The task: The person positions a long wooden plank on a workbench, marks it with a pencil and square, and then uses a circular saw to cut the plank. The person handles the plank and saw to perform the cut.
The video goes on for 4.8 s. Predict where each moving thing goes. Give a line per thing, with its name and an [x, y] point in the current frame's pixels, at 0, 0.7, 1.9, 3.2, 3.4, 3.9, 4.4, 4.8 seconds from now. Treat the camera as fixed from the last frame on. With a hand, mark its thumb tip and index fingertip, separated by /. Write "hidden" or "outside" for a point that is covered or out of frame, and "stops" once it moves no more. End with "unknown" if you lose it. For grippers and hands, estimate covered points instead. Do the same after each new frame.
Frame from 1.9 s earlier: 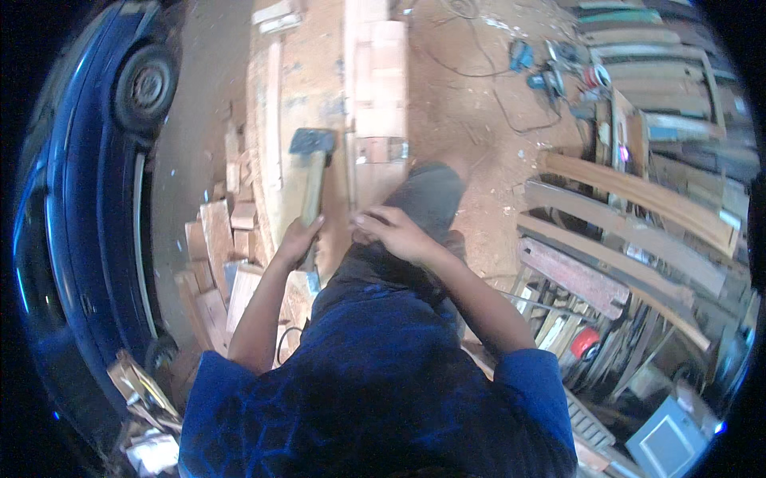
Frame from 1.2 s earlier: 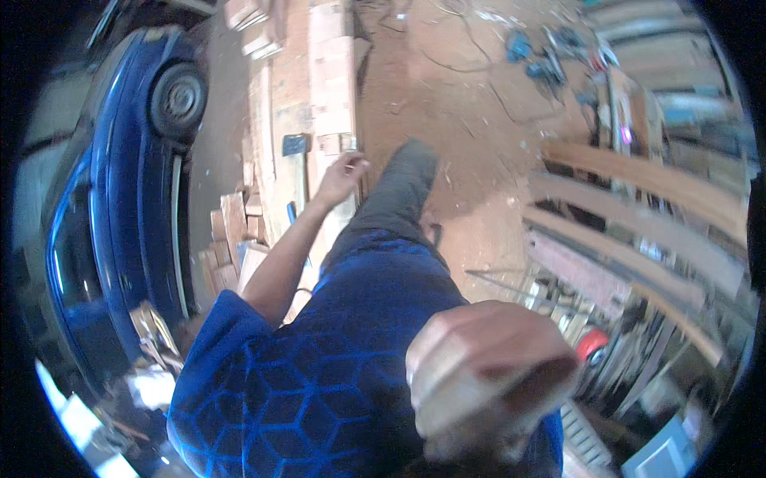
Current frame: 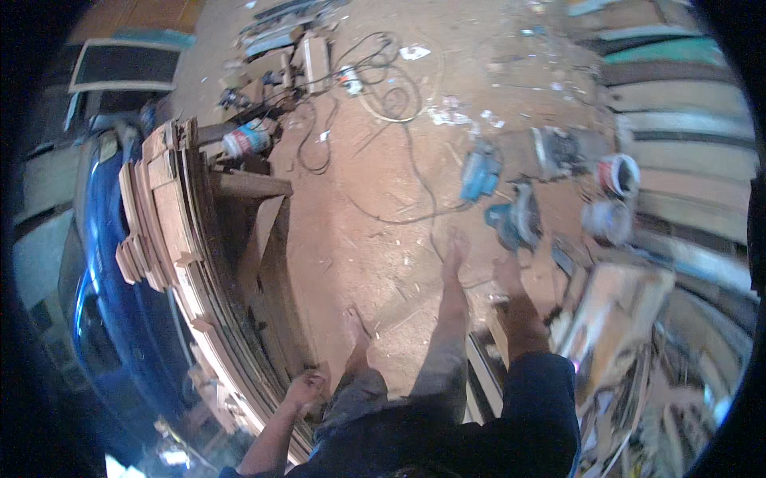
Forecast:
teal circular saw: [516, 220] [522, 233] [201, 407] [227, 405] [226, 408] stops
left hand: [322, 378]/[320, 374] [359, 352]/[359, 352] [240, 433]/[244, 420] [242, 417]/[242, 401] [214, 423]/[212, 408] [218, 422]/[214, 416] [233, 421]/[233, 415] [226, 422]/[224, 421]
right hand: [491, 263]/[504, 257] [524, 237]/[537, 234] [218, 442]/[214, 427] [225, 430]/[224, 431] [221, 419]/[219, 413] [215, 428]/[215, 431] [222, 436]/[217, 425] [217, 421]/[229, 426]

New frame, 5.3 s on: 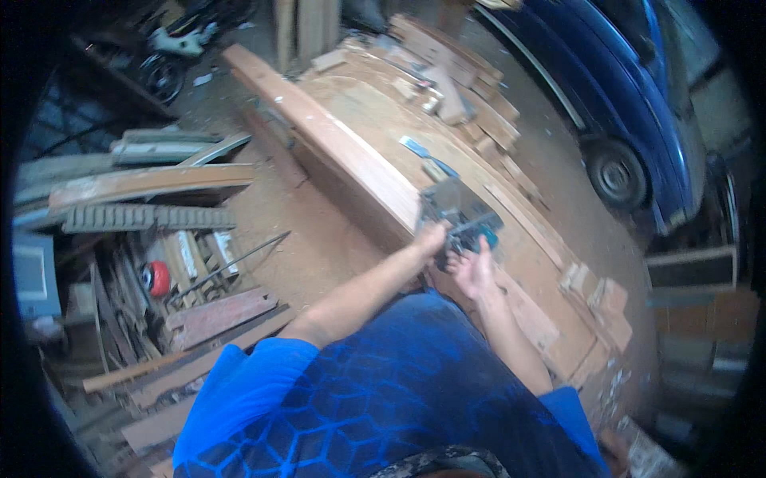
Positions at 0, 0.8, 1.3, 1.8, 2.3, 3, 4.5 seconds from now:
teal circular saw: [457, 221] [456, 221] [460, 217] [450, 225] [443, 217] [425, 232] [443, 202]
left hand: [449, 222]/[456, 233] [446, 227]/[450, 232] [438, 229]/[444, 233] [432, 232]/[435, 231] [391, 150]/[384, 148] [422, 233]/[433, 216] [440, 183]/[435, 173]
right hand: [480, 236]/[452, 245] [466, 248]/[478, 245] [466, 253]/[468, 246] [473, 217]/[469, 230] [453, 247]/[473, 243] [471, 231]/[464, 239] [486, 196]/[482, 194]

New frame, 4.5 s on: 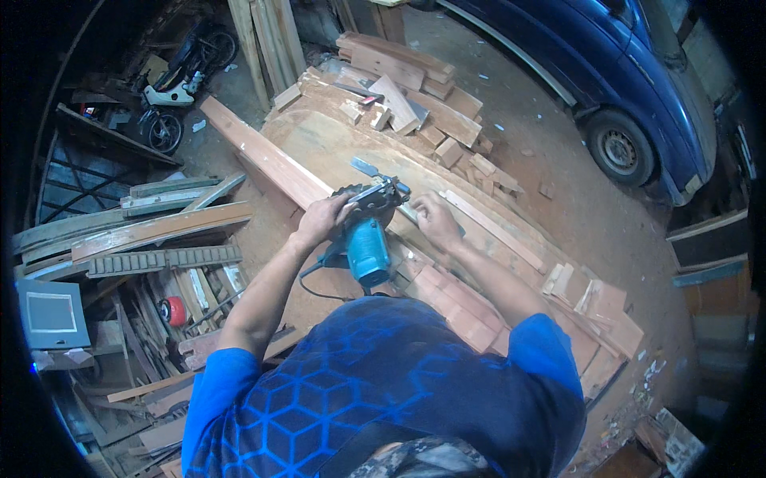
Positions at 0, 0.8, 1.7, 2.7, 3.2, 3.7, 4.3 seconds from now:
teal circular saw: [365, 225] [366, 233] [374, 230] [358, 219] [339, 202] [329, 205] [333, 204]
left hand: [356, 207]/[355, 197] [321, 251]/[319, 250] [361, 217]/[363, 201] [309, 217]/[318, 225] [305, 193]/[303, 202] [301, 218]/[290, 211] [293, 208]/[302, 214]
right hand: [418, 211]/[414, 209] [376, 260]/[379, 256] [377, 259]/[379, 255] [373, 232]/[381, 230] [356, 206]/[365, 209] [355, 205]/[369, 207] [350, 202]/[362, 202]

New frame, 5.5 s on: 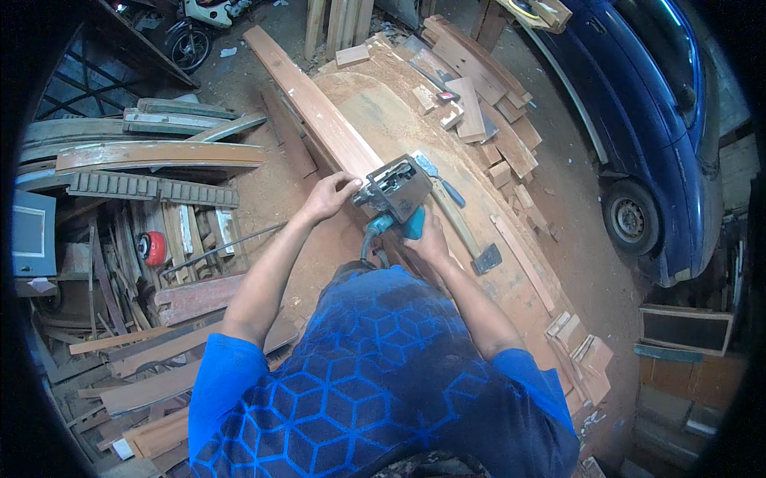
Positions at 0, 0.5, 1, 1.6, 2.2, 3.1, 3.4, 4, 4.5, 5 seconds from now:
metal try square with red handle: [434, 85] [434, 85] [434, 85] [434, 85] [434, 85] [434, 85] [434, 85] [434, 85] [434, 86] [502, 138]
left hand: [359, 180]/[357, 187] [376, 182]/[374, 188] [391, 182]/[366, 172] [389, 183]/[377, 185] [381, 180]/[378, 187] [359, 186]/[364, 211] [367, 203]/[350, 206] [364, 218]/[352, 230] [358, 204]/[358, 224] [372, 213]/[352, 216]
right hand: [405, 242]/[427, 205] [409, 244]/[430, 206] [404, 241]/[430, 205] [400, 225]/[407, 183] [398, 224]/[404, 184] [399, 225]/[409, 184] [403, 236]/[414, 190] [442, 125]/[442, 131] [447, 100]/[444, 102] [491, 137]/[485, 135]

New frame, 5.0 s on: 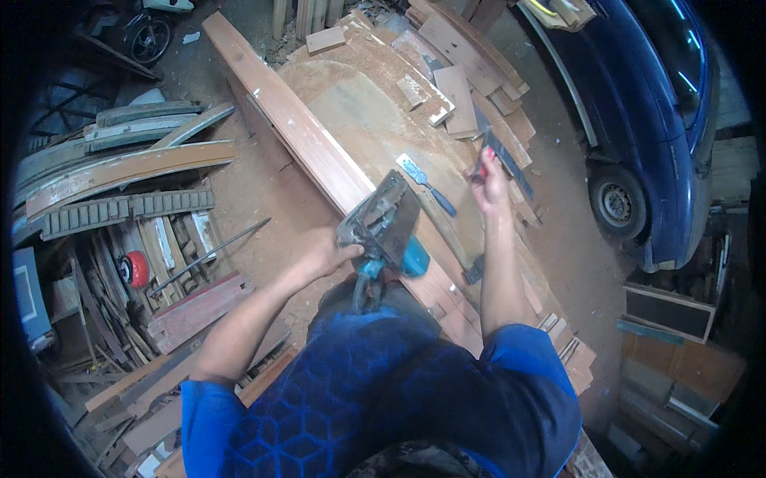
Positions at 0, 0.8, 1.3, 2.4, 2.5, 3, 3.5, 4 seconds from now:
teal circular saw: [385, 232] [390, 241] [390, 242] [392, 237] [394, 237] [396, 239] [394, 243] [396, 245]
metal try square with red handle: [503, 158] [446, 160] [441, 171] [441, 189] [445, 191] [443, 198] [452, 171] [450, 165]
left hand: [360, 252]/[339, 254] [341, 220]/[351, 243] [363, 229]/[345, 235] [392, 255]/[366, 203] [390, 256]/[364, 204] [392, 255]/[366, 205] [404, 257]/[362, 206] [410, 262]/[365, 200]
right hand: [489, 151]/[481, 148] [405, 203]/[405, 196] [408, 208]/[407, 198] [410, 207]/[406, 197] [408, 208]/[403, 198] [414, 203]/[407, 202] [414, 209]/[414, 202] [415, 205]/[415, 199]

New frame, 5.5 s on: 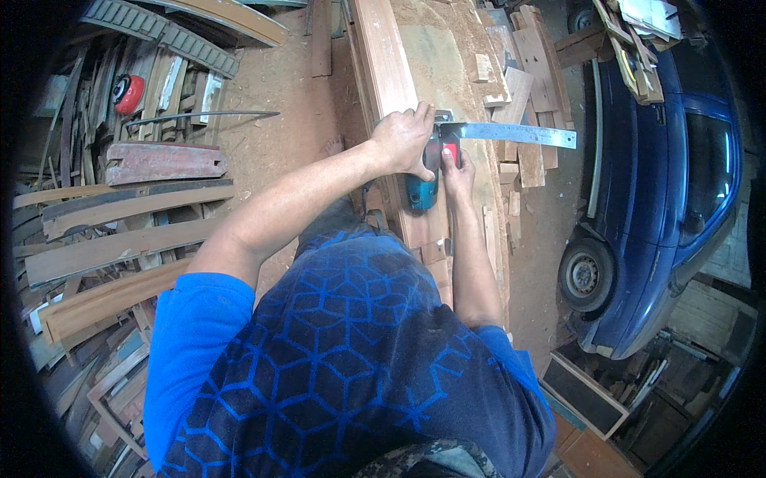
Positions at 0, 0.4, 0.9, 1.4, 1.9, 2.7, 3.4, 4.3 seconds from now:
left hand: [427, 177]/[424, 109] [426, 177]/[428, 107] [418, 154]/[393, 147] [410, 152]/[408, 147] [417, 152]/[413, 148] [413, 154]/[410, 150] [415, 152]/[405, 148] [400, 156]/[399, 150]

